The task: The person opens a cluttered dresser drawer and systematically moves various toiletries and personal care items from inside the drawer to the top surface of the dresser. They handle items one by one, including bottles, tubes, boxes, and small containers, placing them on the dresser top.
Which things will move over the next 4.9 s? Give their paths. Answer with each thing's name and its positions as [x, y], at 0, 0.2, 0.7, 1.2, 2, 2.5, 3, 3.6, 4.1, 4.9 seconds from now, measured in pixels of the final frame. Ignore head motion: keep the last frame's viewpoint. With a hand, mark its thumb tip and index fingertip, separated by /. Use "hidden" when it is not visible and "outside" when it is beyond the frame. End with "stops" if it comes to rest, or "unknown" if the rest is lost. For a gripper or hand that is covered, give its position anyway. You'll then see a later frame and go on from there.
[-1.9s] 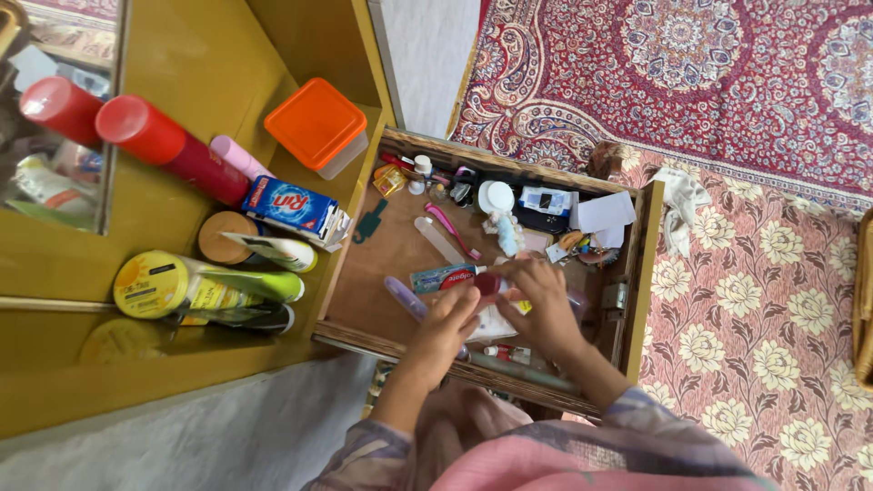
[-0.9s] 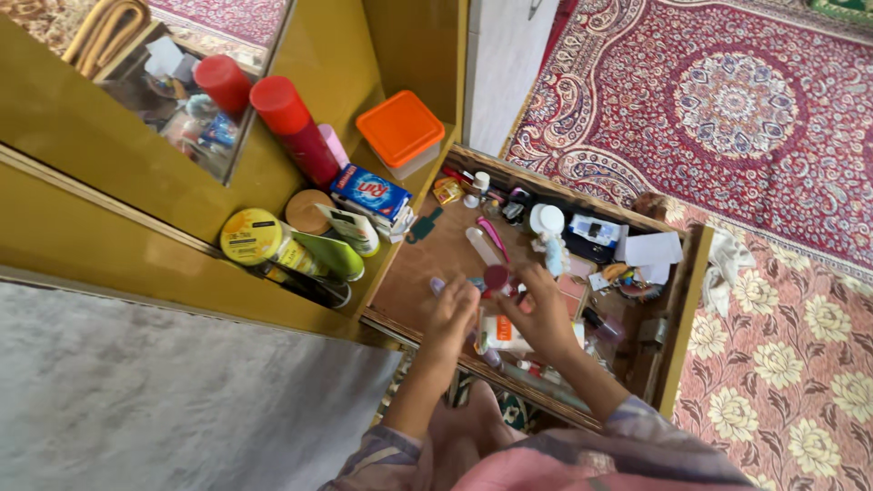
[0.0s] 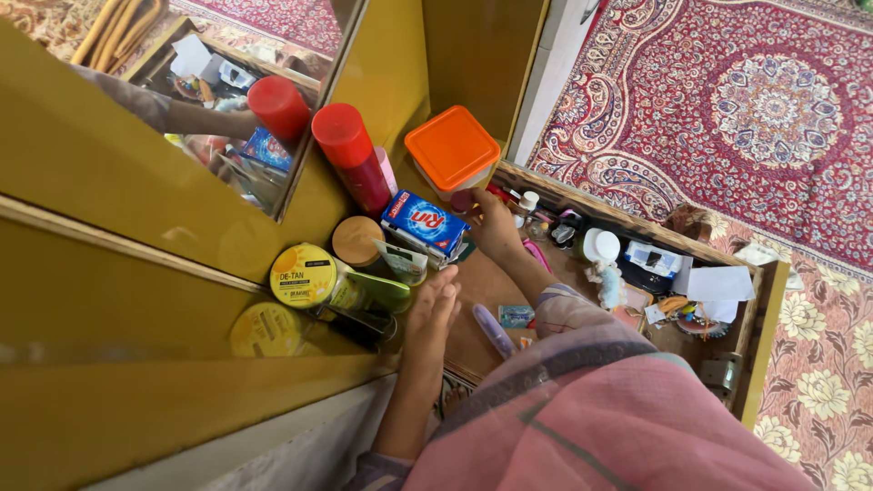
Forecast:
white and orange tube in plastic wrap: [606, 378] [606, 378] [606, 378] [586, 375] [596, 343] [492, 218] [351, 163] [326, 217] [324, 228] [326, 242]
left hand: [446, 290]/[450, 270] [454, 292]/[460, 272] [506, 327]/[511, 311] [535, 338]/[539, 322] [519, 339]/[518, 315] [484, 331]/[479, 302] [459, 313]/[455, 291] [463, 309]/[459, 282] [462, 308]/[464, 289] [468, 308]/[471, 285]
right hand: [462, 217]/[465, 198] [471, 217]/[472, 195] [564, 378]/[562, 359] [627, 407]/[632, 360] [622, 388]/[639, 348] [512, 291]/[524, 250] [347, 246]/[356, 186] [328, 274]/[326, 204] [341, 285]/[324, 204] [377, 296]/[383, 212]

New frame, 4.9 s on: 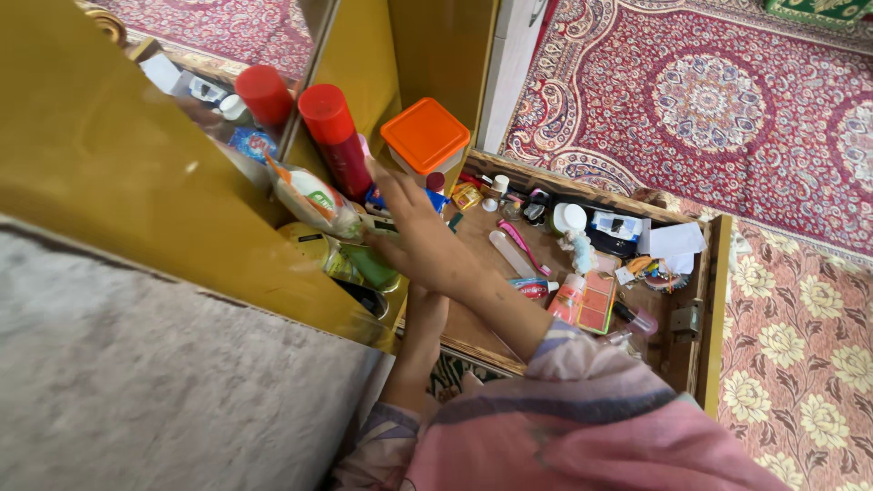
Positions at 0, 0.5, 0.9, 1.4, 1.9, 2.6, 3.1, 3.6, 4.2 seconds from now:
round jar with white lid: [569, 218] [569, 218] [569, 218] [569, 218] [569, 214] [551, 229] [499, 289] [478, 263] [459, 286]
square container with orange lid: [426, 136] [426, 136] [426, 136] [426, 136] [426, 136] [426, 136] [426, 136] [426, 136] [485, 131]
left hand: [448, 260]/[448, 243] [464, 271]/[466, 259] [482, 265]/[483, 253] [481, 267]/[480, 255] [470, 277]/[469, 268] [481, 277]/[479, 271] [508, 287]/[501, 275] [477, 252]/[476, 248] [457, 273]/[462, 275]
right hand: [367, 238]/[370, 159] [515, 279]/[528, 234] [566, 289]/[573, 259] [579, 272]/[591, 242] [557, 226]/[585, 198] [540, 247]/[564, 217] [502, 314]/[511, 261] [481, 152]/[476, 162] [525, 145]/[521, 148]

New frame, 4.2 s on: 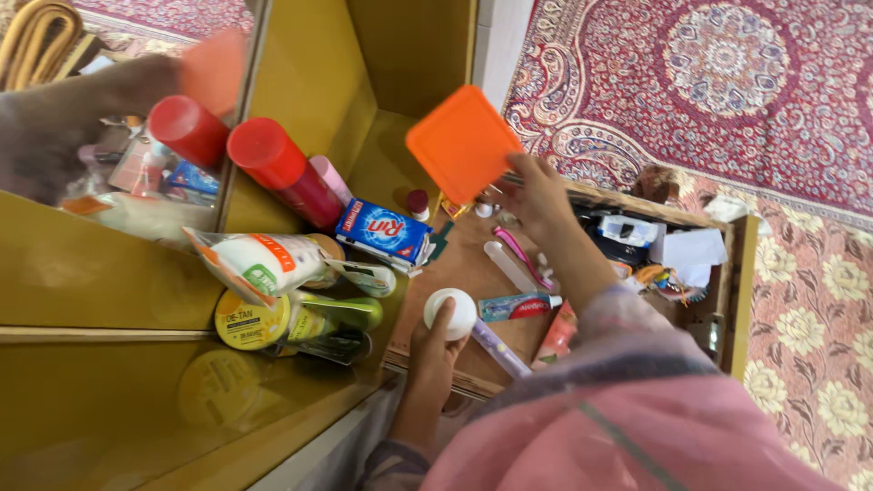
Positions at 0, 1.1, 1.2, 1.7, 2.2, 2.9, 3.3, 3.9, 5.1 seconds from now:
round jar with white lid: [450, 314] [478, 332] [453, 343] [442, 340] [466, 335] [459, 160] [380, 154] [373, 161] [373, 166]
square container with orange lid: [465, 145] [550, 297] [508, 306] [464, 321] [450, 322] stops
long purple toothbrush case: [501, 351] [501, 351] [501, 351] [501, 351] [501, 351] [501, 351] hidden hidden [547, 338]
left hand: [444, 306]/[452, 302] [481, 326]/[477, 317] [455, 341]/[449, 327] [441, 336]/[437, 320] [471, 329]/[473, 317] [440, 281]/[424, 239] [373, 260]/[329, 212] [374, 252]/[334, 207] [492, 342]/[498, 322]
right hand: [515, 156]/[510, 156] [602, 318]/[598, 319] [555, 315]/[553, 315] [500, 320]/[501, 323] [469, 386]/[490, 317] [445, 187]/[464, 143] [374, 175]/[387, 128] [371, 187]/[374, 134] [553, 376]/[571, 345]

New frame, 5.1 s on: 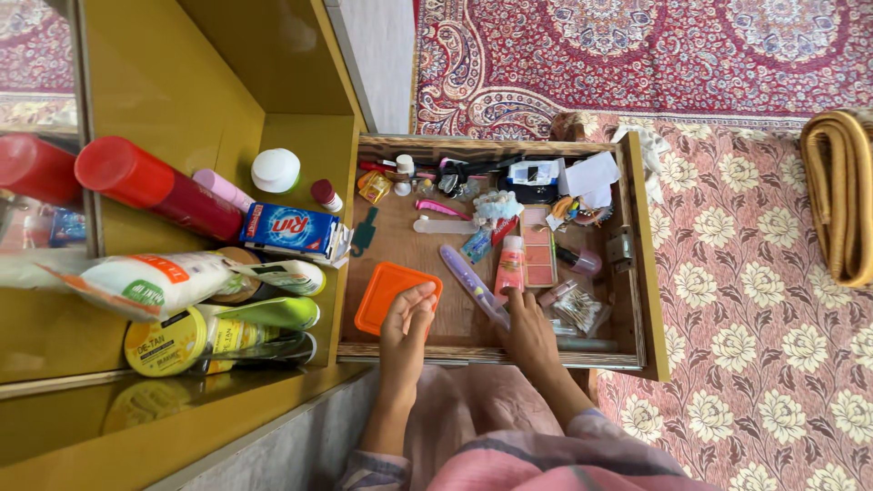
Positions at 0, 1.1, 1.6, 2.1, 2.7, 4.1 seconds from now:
long purple toothbrush case: [476, 288] [363, 167] [317, 133] stops
left hand: [425, 306]/[428, 287] [359, 283]/[363, 262] [310, 253]/[313, 232] [306, 246]/[311, 227] [331, 243]/[338, 228] [401, 291]/[411, 282]
right hand: [497, 324]/[505, 290] [410, 189]/[408, 178] [369, 136]/[377, 132] [366, 133]/[369, 125] [407, 205]/[403, 191] [488, 260]/[517, 244]

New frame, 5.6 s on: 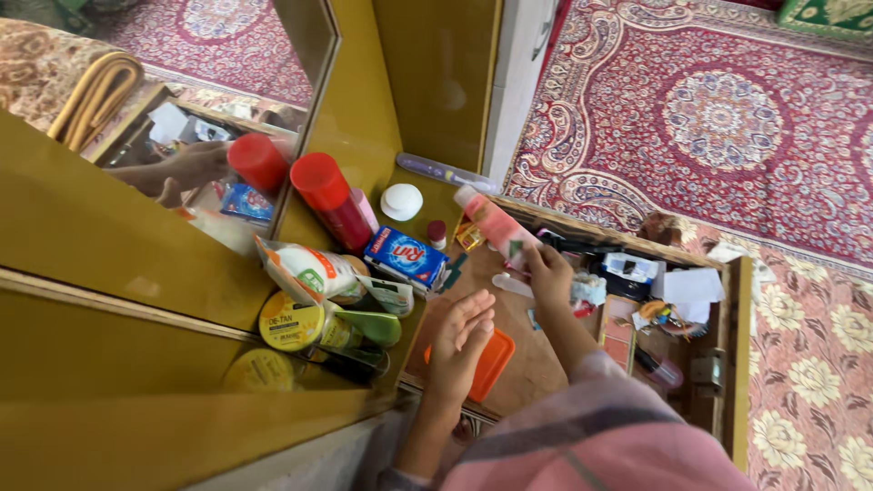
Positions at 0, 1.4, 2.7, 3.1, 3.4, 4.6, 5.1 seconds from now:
pink cosmetic tube: [498, 228] [430, 175] stops
pink blush palette: [617, 334] [617, 334] [630, 331] [630, 329] [621, 335] [478, 204] [433, 213]
left hand: [488, 323]/[483, 294] [462, 305]/[464, 282] [509, 344]/[519, 333] [509, 349]/[519, 337] [546, 361]/[550, 348] [472, 328]/[479, 306] [453, 320]/[455, 299]
right hand: [528, 245]/[524, 257] [489, 219]/[482, 209] [602, 362]/[650, 339] [613, 352]/[655, 342] [630, 381]/[648, 354] [507, 231]/[508, 237] [473, 221]/[471, 213]

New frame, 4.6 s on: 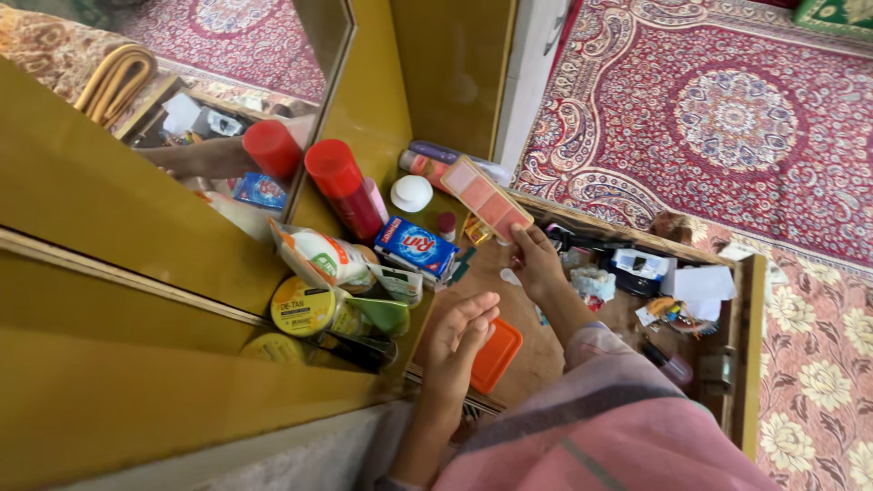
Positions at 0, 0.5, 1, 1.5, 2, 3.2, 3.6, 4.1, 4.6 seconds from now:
pink blush palette: [487, 199] [442, 207] [431, 215] [427, 215] [419, 213] stops
small pink bottle with black cap: [668, 364] [668, 364] [668, 364] [668, 364] [668, 364] [668, 364] [668, 364] [667, 345] [564, 333]
left hand: [482, 321]/[488, 299] [462, 312]/[465, 292] [458, 308]/[465, 289] [462, 311]/[467, 293] [464, 314]/[469, 295] [527, 323]/[538, 310] [527, 346]/[537, 336] [511, 349]/[521, 340] [542, 348]/[544, 330]
right hand: [516, 226]/[517, 233] [482, 216]/[480, 209] [466, 233]/[471, 222] [463, 238]/[471, 230] [462, 236]/[459, 226] [655, 389]/[657, 374] [677, 376]/[707, 342] [669, 361]/[685, 332] [560, 357]/[586, 314]

